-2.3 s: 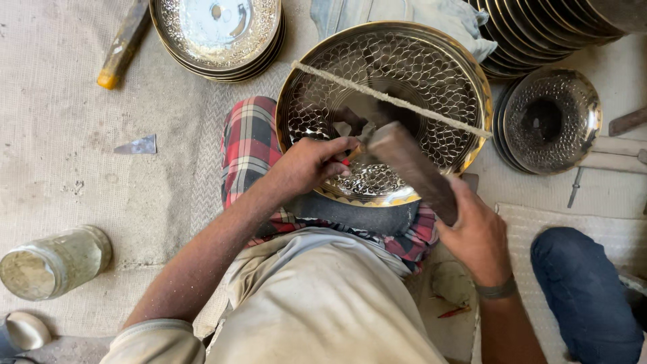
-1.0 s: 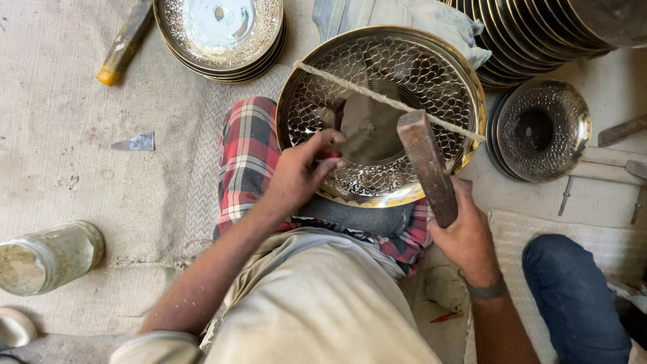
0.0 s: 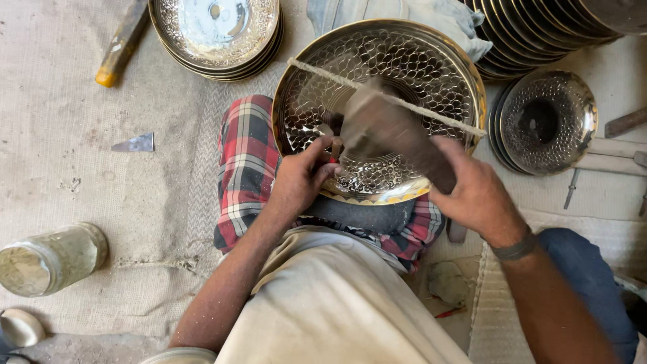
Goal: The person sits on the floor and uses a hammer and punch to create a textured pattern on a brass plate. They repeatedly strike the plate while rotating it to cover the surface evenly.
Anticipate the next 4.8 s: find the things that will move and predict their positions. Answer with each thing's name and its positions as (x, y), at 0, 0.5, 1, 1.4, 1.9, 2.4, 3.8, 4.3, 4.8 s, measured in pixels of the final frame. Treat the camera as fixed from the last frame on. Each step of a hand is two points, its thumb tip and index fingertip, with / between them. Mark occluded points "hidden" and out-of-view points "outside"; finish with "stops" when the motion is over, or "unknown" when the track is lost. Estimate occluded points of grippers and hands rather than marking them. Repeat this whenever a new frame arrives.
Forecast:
wooden bar mallet: (414, 147) (417, 163) (417, 164) (446, 128) (405, 146) (398, 134) (439, 105) (391, 131) (382, 113)
small metal punch with red grip: (334, 155) (335, 155) (332, 154) (332, 153) (326, 156) (325, 157) (314, 153) stops
left hand: (339, 167)/(333, 141) (337, 167)/(332, 141) (338, 166)/(336, 142) (334, 165)/(332, 141) (333, 167)/(323, 141) (333, 167)/(321, 142) (324, 160)/(309, 142) (326, 159)/(310, 138) (327, 159)/(314, 141)
right hand: (432, 193)/(432, 137) (439, 192)/(435, 139) (436, 195)/(442, 137) (437, 180)/(450, 138) (424, 182)/(422, 129) (440, 165)/(420, 118) (422, 166)/(455, 94) (415, 151)/(401, 93) (424, 150)/(397, 108)

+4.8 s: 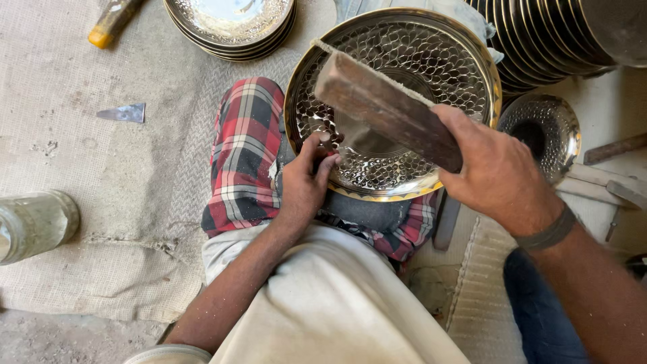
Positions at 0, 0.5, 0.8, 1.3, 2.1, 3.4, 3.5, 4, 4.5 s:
wooden bar mallet: (404, 119) (410, 143) (418, 149) (443, 111) (438, 151) (462, 150) (544, 132) (446, 186) (471, 176)
small metal punch with red grip: (325, 148) (326, 151) (328, 150) (338, 140) (351, 145) (352, 143) (353, 140) (375, 145) (378, 147)
left hand: (336, 159)/(327, 140) (337, 159)/(328, 135) (338, 158)/(330, 138) (346, 150)/(340, 126) (353, 157)/(355, 133) (353, 154)/(359, 127) (352, 154)/(359, 128) (375, 161)/(389, 131) (374, 162)/(392, 134)
right hand: (440, 159)/(421, 115) (444, 162)/(426, 114) (449, 166)/(431, 115) (438, 172)/(461, 115) (449, 195)/(462, 149) (450, 196)/(475, 150) (452, 190)/(483, 148) (446, 226)/(468, 191) (455, 219)/(479, 182)

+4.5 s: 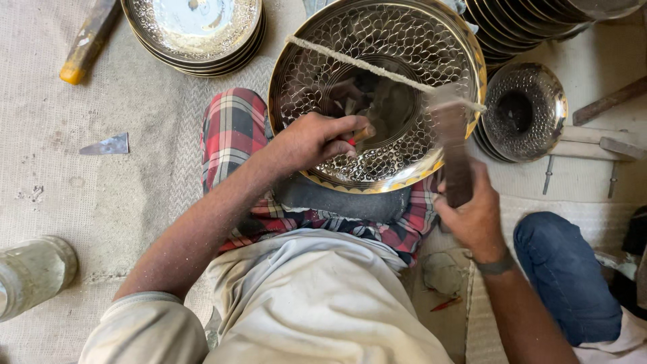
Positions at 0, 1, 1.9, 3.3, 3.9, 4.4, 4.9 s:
wooden bar mallet: (453, 154) (423, 163) (451, 178) (465, 174) (446, 175) (459, 173) (435, 178)
small metal punch with red grip: (356, 139) (353, 140) (381, 143) (388, 148) (386, 146) (385, 147) (381, 149)
left hand: (355, 153)/(368, 123) (353, 153)/(369, 127) (376, 157)/(399, 126) (378, 160)/(407, 135) (381, 157)/(406, 132) (379, 163)/(404, 135) (372, 155)/(403, 136)
right hand: (444, 199)/(462, 158) (441, 196)/(462, 159) (432, 214)/(458, 185) (450, 216)/(477, 186) (454, 220)/(473, 187) (448, 208)/(472, 184) (448, 208)/(474, 179)

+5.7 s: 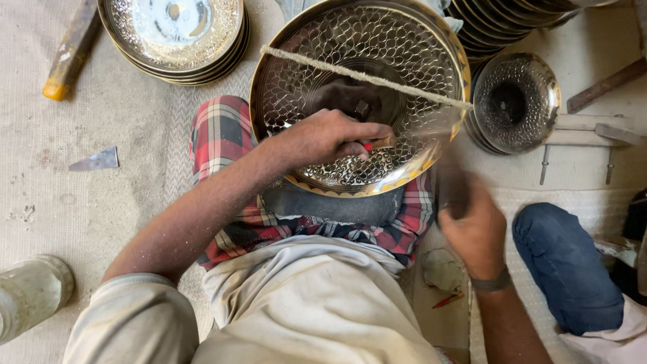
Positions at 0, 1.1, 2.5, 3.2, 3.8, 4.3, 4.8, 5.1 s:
wooden bar mallet: (450, 170) (441, 169) (452, 165) (476, 161) (432, 169) (508, 162) (426, 169) (475, 157)
small metal punch with red grip: (374, 145) (368, 150) (360, 147) stops
left hand: (368, 157)/(392, 132) (360, 162)/(387, 136) (355, 163)/(379, 137) (353, 162)/(379, 138) (356, 158)/(377, 131) (355, 164)/(373, 132) stops
right hand: (446, 203)/(465, 186) (434, 207)/(456, 178) (433, 200)/(463, 167) (437, 203)/(459, 174) (436, 212)/(451, 178) (434, 203)/(457, 170) (439, 205)/(458, 168) (441, 198)/(464, 169)

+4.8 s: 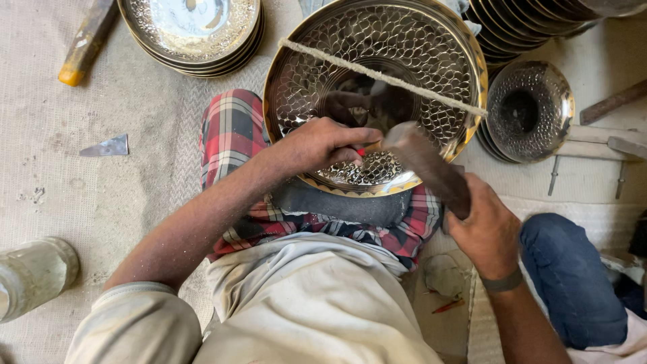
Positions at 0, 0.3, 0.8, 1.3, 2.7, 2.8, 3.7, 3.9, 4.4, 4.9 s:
wooden bar mallet: (433, 172) (483, 163) (467, 167) (497, 163) (390, 137) (388, 117) (393, 104) (387, 121) (388, 111) (393, 128)
small metal punch with red grip: (367, 150) (366, 150) (366, 151) (362, 153) (312, 153) (313, 147) (312, 151) (315, 149) (318, 149) (321, 152)
left hand: (360, 159)/(381, 134) (362, 161)/(381, 135) (359, 161)/(382, 138) (353, 162)/(374, 140) (323, 155)/(310, 133) (322, 156)/(309, 133) (324, 156)/(309, 137) (326, 158)/(312, 137) (328, 160)/(315, 136) (330, 159)/(319, 140)
right hand: (444, 209)/(466, 173) (446, 202)/(472, 174) (446, 206)/(468, 173) (444, 203)/(472, 177) (427, 151)/(408, 99) (433, 152)/(410, 106) (424, 157)/(420, 98) (424, 155)/(412, 107) (432, 150)/(412, 102) (444, 157)/(418, 107)

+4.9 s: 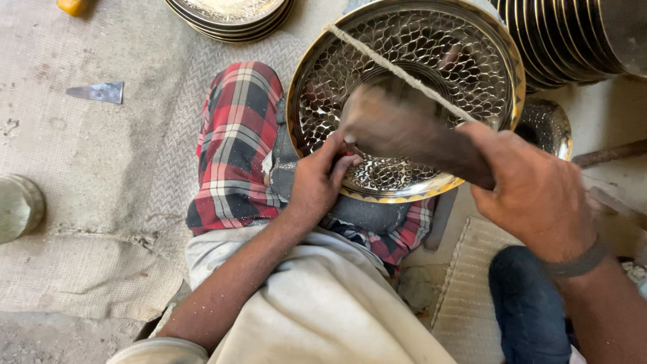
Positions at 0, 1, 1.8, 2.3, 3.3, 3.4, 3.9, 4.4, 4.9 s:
large textured brass plate: (405, 99) (405, 99) (405, 99) (405, 99) (407, 109) (406, 112) (387, 111) (405, 105) (405, 105)
wooden bar mallet: (435, 142) (474, 174) (442, 187) (466, 177) (498, 166) (518, 153) (532, 121) (472, 225) (481, 213)
small metal punch with red grip: (349, 148) (370, 148) (378, 158) (377, 155) (309, 50) (316, 52) (318, 1) (402, 176) (399, 179)
left hand: (356, 158)/(350, 135) (368, 162)/(379, 133) (373, 168)/(393, 140) (370, 168)/(391, 141) (312, 64)/(313, 17) (321, 77)/(330, 36) (343, 23)/outside (387, 191)/(418, 165) (385, 191)/(418, 165)
right hand: (478, 181)/(469, 127) (443, 218)/(471, 184) (456, 223)/(481, 182) (459, 225)/(477, 183) (435, 193)/(488, 176) (453, 185)/(506, 165) (470, 158)/(514, 139) (440, 249)/(462, 231) (442, 245)/(466, 219)

